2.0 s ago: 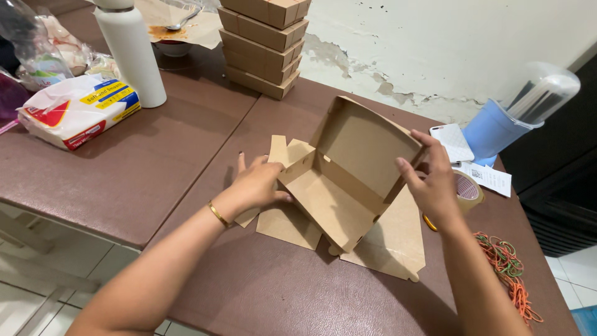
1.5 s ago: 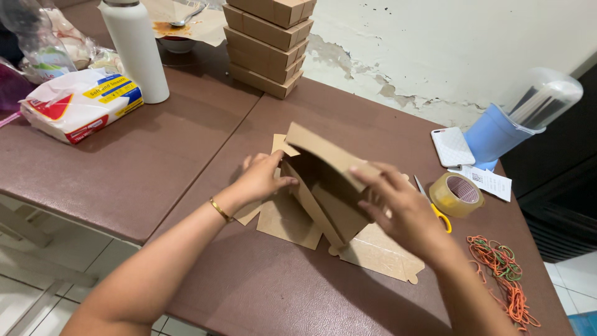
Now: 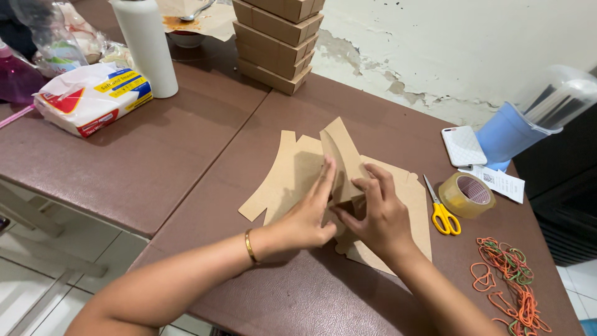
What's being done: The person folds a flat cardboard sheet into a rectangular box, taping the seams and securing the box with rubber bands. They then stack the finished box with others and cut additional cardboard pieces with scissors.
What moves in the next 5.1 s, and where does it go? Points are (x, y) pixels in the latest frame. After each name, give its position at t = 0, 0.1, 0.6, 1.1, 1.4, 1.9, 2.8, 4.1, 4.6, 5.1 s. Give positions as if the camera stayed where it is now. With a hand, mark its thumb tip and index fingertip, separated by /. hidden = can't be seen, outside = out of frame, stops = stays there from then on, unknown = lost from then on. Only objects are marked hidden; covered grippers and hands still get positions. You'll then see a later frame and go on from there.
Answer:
folded brown cardboard box: (343, 177) (341, 175) (359, 169) (336, 157) (310, 132) (310, 132) (310, 132) (363, 181) (367, 151) (365, 152)
roll of clear packing tape: (466, 195) (466, 195) (466, 195) (466, 195) (466, 195) (466, 195) (466, 195) (460, 198) (459, 163) (423, 176)
left hand: (335, 223)/(330, 157) (333, 221)/(331, 157) (245, 123)/(235, 100) (241, 75)/(233, 62) (234, 64)/(217, 48) (243, 68)/(228, 46) (247, 65)/(235, 53) (347, 169)/(333, 151) (339, 179)/(349, 128) (332, 175)/(350, 152)
right hand: (338, 210)/(359, 180) (346, 203)/(358, 182) (353, 202)/(339, 181) (317, 149)/(320, 126) (298, 107)/(303, 84) (282, 80)/(301, 65) (305, 88)/(320, 78) (463, 211)/(464, 205) (463, 179)/(464, 172) (444, 184)/(437, 174)

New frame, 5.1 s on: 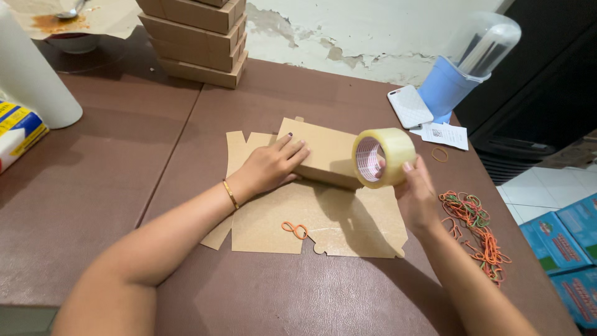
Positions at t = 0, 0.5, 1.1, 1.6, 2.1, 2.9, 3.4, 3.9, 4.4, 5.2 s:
folded brown cardboard box: (322, 153) (318, 160) (324, 164) (330, 162) (331, 155) (329, 151) (329, 150) (329, 148) (321, 143) (321, 139)
roll of clear packing tape: (383, 158) (372, 162) (365, 170) (370, 172) (361, 165) (358, 156) (352, 155) (349, 147) (347, 136) (347, 150)
left hand: (293, 178)/(306, 150) (318, 197)/(314, 178) (305, 209)/(314, 161) (310, 198)/(313, 157) (311, 189)/(307, 149) (303, 175)/(305, 144) (304, 174)/(306, 142) (306, 170)/(302, 141) (302, 167)/(293, 140) (304, 161)/(295, 135)
right hand: (406, 165)/(397, 156) (374, 168)/(382, 154) (365, 175)/(387, 146) (377, 180)/(395, 152) (370, 171)/(381, 137) (359, 152)/(384, 133) (353, 150)/(363, 124) (347, 132)/(355, 109) (347, 123)/(357, 105) (348, 140)/(360, 111)

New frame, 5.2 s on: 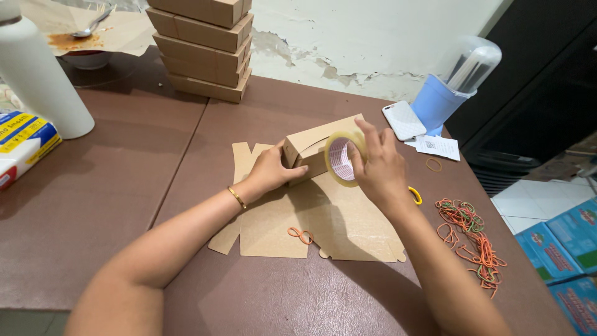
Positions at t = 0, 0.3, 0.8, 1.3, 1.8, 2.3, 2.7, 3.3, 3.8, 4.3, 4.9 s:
folded brown cardboard box: (325, 147) (323, 146) (324, 146) (324, 147) (331, 148) (333, 155) (333, 161) (329, 166) (330, 164) stops
roll of clear packing tape: (349, 158) (349, 157) (343, 168) (346, 173) (438, 133) (446, 159) (442, 165) stops
orange rubber band: (299, 235) (299, 235) (299, 235) (299, 235) (299, 235) (299, 235) (299, 235) (299, 235) (299, 235) (297, 233) (375, 155)
left hand: (307, 170)/(297, 145) (306, 169)/(297, 145) (307, 170)/(297, 146) (305, 172)/(297, 145) (307, 173)/(299, 144) (293, 174)/(301, 147) (291, 181)/(299, 154) (280, 181)/(299, 162) (279, 183)/(291, 149) (275, 161)/(286, 138) (295, 162)/(274, 151)
right hand: (350, 148)/(360, 122) (349, 148)/(361, 131) (334, 157)/(347, 132) (332, 160)/(345, 121) (450, 114)/(458, 104) (430, 167)/(432, 149) (424, 174)/(428, 155) (423, 142)/(426, 146) (375, 163)/(384, 168) (307, 241)/(304, 225) (378, 158)/(381, 156)

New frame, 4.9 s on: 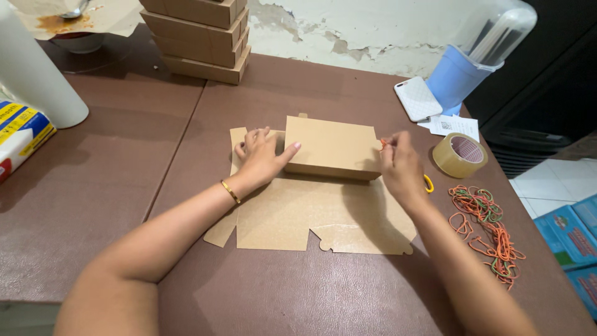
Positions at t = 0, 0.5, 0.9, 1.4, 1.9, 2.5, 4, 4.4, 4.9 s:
folded brown cardboard box: (332, 148) (342, 136) (351, 155) (358, 157) (363, 159) (361, 157) (388, 179) (386, 177) (371, 165)
orange rubber band: (383, 143) (391, 138) hidden hidden hidden (358, 168) (348, 178) (341, 183) (342, 155)
left hand: (297, 150)/(276, 137) (309, 153)/(292, 108) (317, 184)/(305, 120) (320, 191)/(315, 135) (320, 193)/(321, 144) (320, 192)/(317, 139) (334, 198)/(349, 167) (332, 198)/(344, 170) (315, 192)/(322, 167)
right hand: (387, 146)/(390, 143) (399, 135)/(401, 134) (360, 166)/(346, 149) (350, 168)/(340, 149) (343, 169)/(341, 161) (357, 157)/(354, 143) (344, 203)/(357, 141) (342, 206)/(348, 146) (370, 190)/(372, 143)

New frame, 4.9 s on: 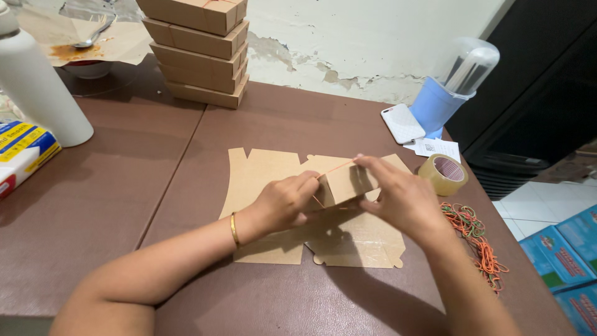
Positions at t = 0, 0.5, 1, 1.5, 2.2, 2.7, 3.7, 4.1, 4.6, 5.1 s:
folded brown cardboard box: (359, 182) (356, 180) (357, 180) (347, 171) (344, 178) (335, 170) (327, 171) stops
orange rubber band: (332, 174) (354, 198) (355, 196) (345, 181) (343, 181) (335, 169) (325, 175) (324, 180) (326, 174) (326, 173)
left hand: (308, 209)/(314, 185) (314, 208)/(310, 182) (307, 204)/(307, 184) (306, 185)/(298, 158) (292, 180)/(303, 142) (292, 173)/(292, 137) (290, 171)/(289, 155) (289, 174)/(290, 157) (289, 173)/(288, 151) (288, 171)/(287, 152)
right hand: (359, 206)/(360, 162) (386, 189)/(388, 150) (396, 185)/(390, 158) (388, 188)/(387, 161) (420, 143)/(397, 166) (410, 146)/(400, 152) (360, 186)/(364, 167) (359, 190)/(364, 167) (360, 191)/(360, 171) (364, 185)/(361, 165)

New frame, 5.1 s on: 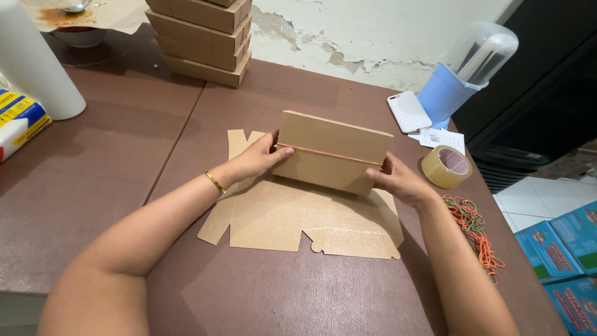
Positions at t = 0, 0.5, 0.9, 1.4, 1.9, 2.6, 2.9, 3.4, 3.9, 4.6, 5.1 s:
folded brown cardboard box: (332, 153) (330, 154) (335, 156) (340, 163) (340, 169) stops
orange rubber band: (330, 155) (327, 164) (333, 157) (342, 148) (343, 152) stops
thin tan rubber band: hidden hidden hidden hidden hidden hidden hidden (470, 190) (476, 200) (473, 195) (441, 165)
left hand: (292, 151)/(291, 131) (290, 153)/(292, 130) (287, 161)/(293, 131) (294, 169)/(303, 138) (293, 171)/(304, 142) (296, 173)/(306, 142) (292, 170)/(304, 142) (291, 166)/(305, 142) (293, 170)/(306, 142) (294, 171)/(307, 143) (290, 160)/(306, 143)
right hand: (369, 170)/(367, 149) (364, 183)/(364, 166) (370, 185)/(367, 153) (460, 184)/(461, 179) (471, 216)/(478, 208) (484, 195)/(483, 188) (462, 197)/(464, 193) (480, 186)/(482, 187) (510, 183)/(510, 177) (481, 187)/(483, 182) (439, 161)/(445, 158)

